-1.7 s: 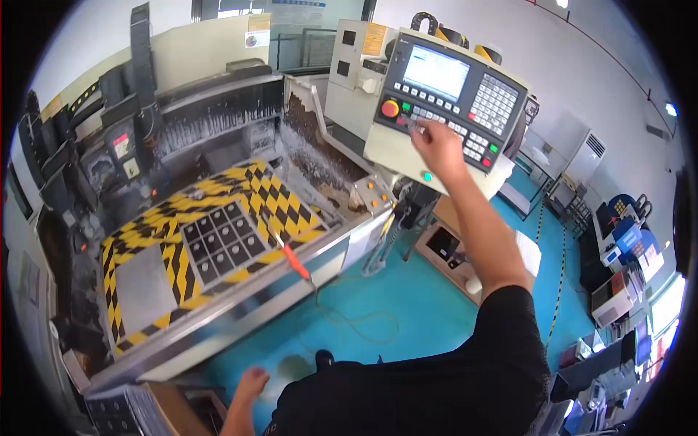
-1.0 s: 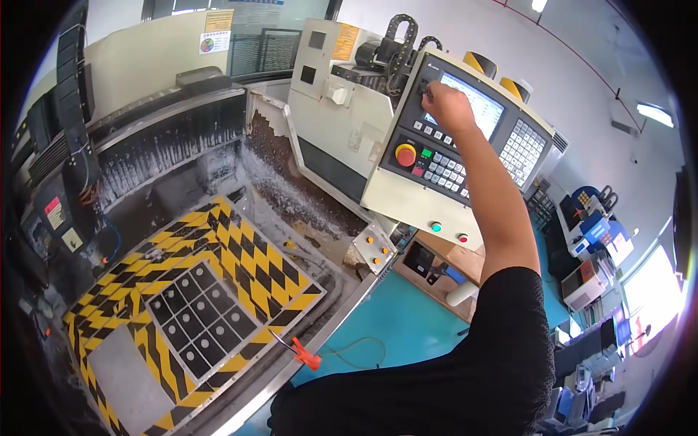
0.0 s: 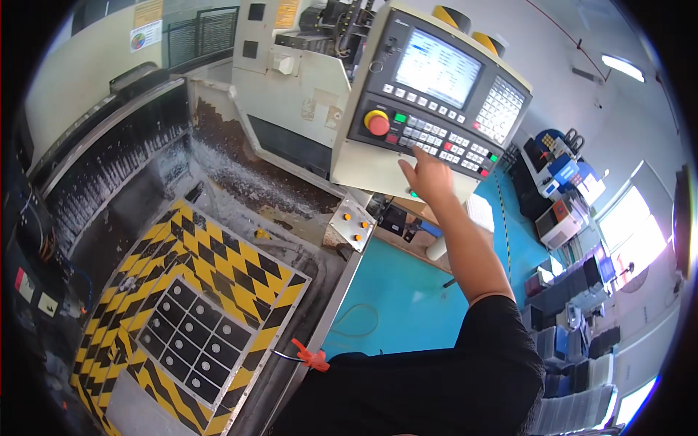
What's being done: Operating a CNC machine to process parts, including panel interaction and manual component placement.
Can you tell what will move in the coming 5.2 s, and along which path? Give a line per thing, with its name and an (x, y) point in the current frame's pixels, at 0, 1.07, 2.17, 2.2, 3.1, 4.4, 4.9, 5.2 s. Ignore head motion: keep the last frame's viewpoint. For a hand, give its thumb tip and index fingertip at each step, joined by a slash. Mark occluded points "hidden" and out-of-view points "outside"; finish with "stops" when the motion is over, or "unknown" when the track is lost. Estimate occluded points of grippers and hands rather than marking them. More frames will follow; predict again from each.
left hand: (287, 397)/(289, 393) (398, 313)/(389, 301) (409, 151)/(423, 119) stops
right hand: (401, 163)/(414, 146) (484, 105)/(499, 77) (494, 115)/(515, 101) (492, 117)/(515, 102) (497, 100)/(536, 91) (491, 131)/(506, 116) stops

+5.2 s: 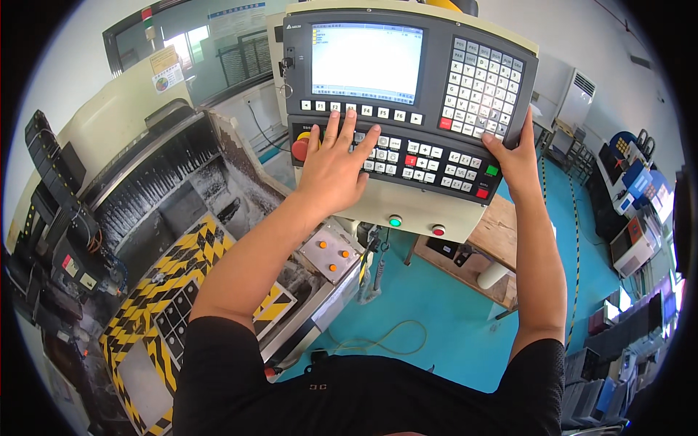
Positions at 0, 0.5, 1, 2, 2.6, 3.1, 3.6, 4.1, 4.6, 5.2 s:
left hand: (360, 172)/(377, 127) (344, 170)/(352, 121) (341, 171)/(351, 125) (338, 157)/(351, 109) (343, 159)/(353, 107) (339, 168)/(349, 115) (332, 168)/(344, 118) (337, 166)/(348, 118) (339, 168)/(348, 119) (347, 171)/(359, 120)
right hand: (486, 135)/(522, 107) (486, 135)/(525, 109) (485, 136)/(524, 109) (488, 133)/(523, 109) (488, 128)/(525, 110) (488, 130)/(522, 111) (482, 110)/(530, 94) (494, 110)/(525, 98) (493, 139)/(522, 110) (495, 137)/(523, 112)

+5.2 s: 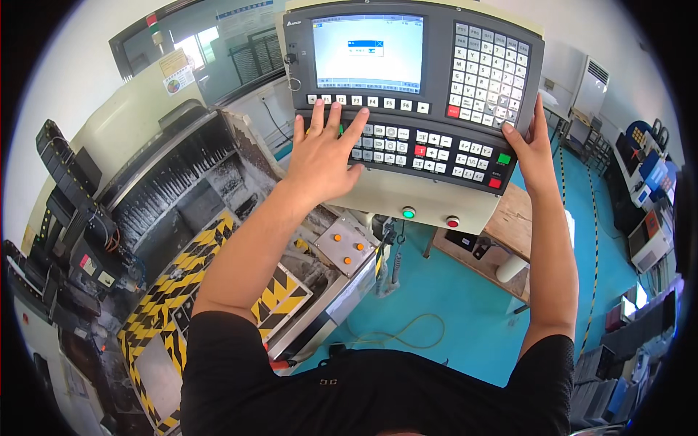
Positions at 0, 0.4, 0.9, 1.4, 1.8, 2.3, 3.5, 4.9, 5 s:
red air blow gun: (279, 364) (279, 364) (279, 364) (279, 364) (279, 364) (279, 364) (190, 412) (183, 405) (183, 403)
left hand: (356, 162)/(365, 111) (344, 165)/(352, 118) unknown
right hand: (505, 123)/(533, 97) (503, 122)/(532, 97) (503, 123)/(533, 98) (503, 123)/(530, 96) (502, 122)/(533, 97) (515, 133)/(528, 108) (217, 402)/(217, 396) (202, 407)/(204, 397) (202, 403)/(205, 393)

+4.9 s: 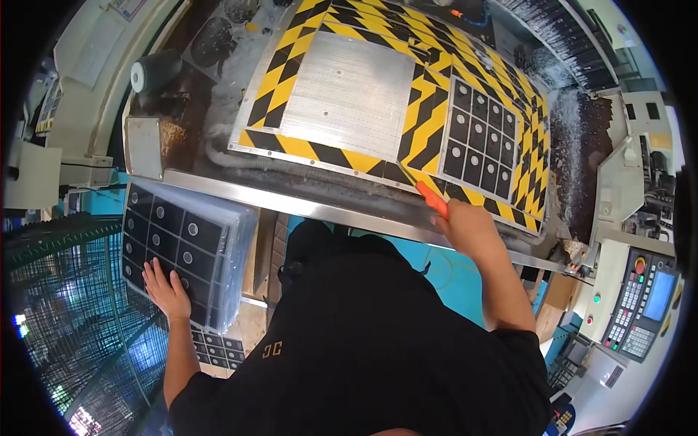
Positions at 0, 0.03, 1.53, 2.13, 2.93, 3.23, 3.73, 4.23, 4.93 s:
red air blow gun: (433, 199) (434, 196) (390, 198) (387, 116) (522, 264) stops
clear sheet with twelve black panels: (171, 249) (171, 249) (171, 249) (172, 245) (135, 259) (235, 123) (356, 97) (360, 101) (372, 108)
right hand: (434, 215)/(450, 211) (437, 211)/(453, 208) (396, 216)/(409, 206) (379, 134)/(392, 135) (567, 229)/(577, 220) (430, 146)/(411, 136) (408, 128)/(411, 124) (413, 130)/(415, 126) (415, 131)/(418, 127)

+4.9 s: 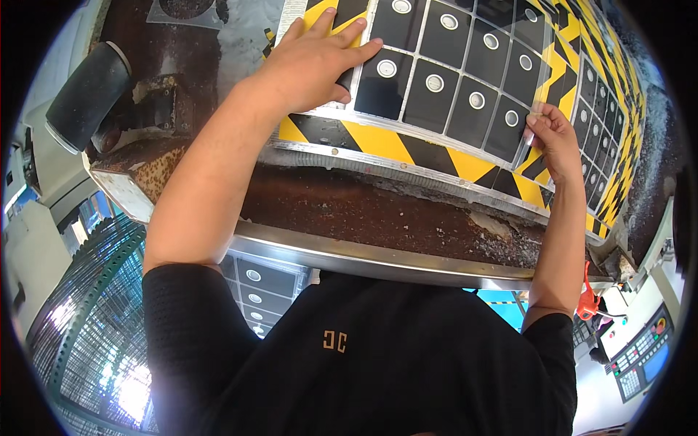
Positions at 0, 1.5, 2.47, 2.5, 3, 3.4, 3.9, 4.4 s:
clear sheet with twelve black panels: (466, 59) (470, 57) (464, 33) (461, 39) (461, 43) (465, 50) (460, 45) (465, 35)
right hand: (530, 116)/(531, 106) (533, 115)/(532, 108) (526, 117)/(528, 109) (526, 118)/(528, 109) (516, 107)/(542, 89) (502, 115)/(533, 89) (500, 115)/(531, 87) (508, 115)/(536, 89)

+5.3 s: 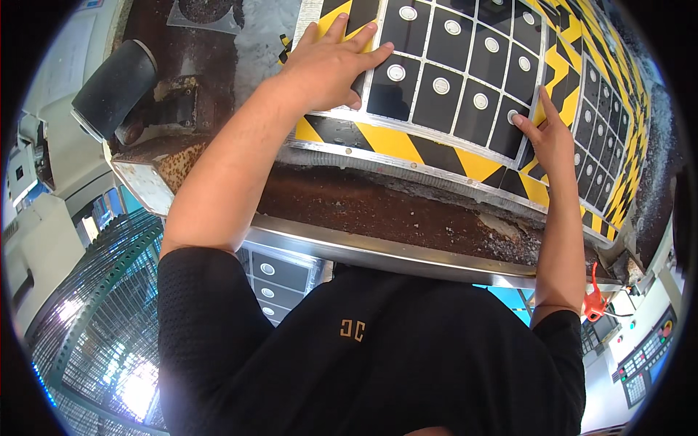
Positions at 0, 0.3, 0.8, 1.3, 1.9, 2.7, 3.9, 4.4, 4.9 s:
right hand: (512, 118)/(541, 91) (513, 118)/(541, 91) (513, 123)/(542, 94) (513, 122)/(542, 92) (513, 126)/(542, 94) (514, 129)/(541, 94) (513, 125)/(539, 92) (527, 122)/(545, 92) (518, 121)/(542, 90)

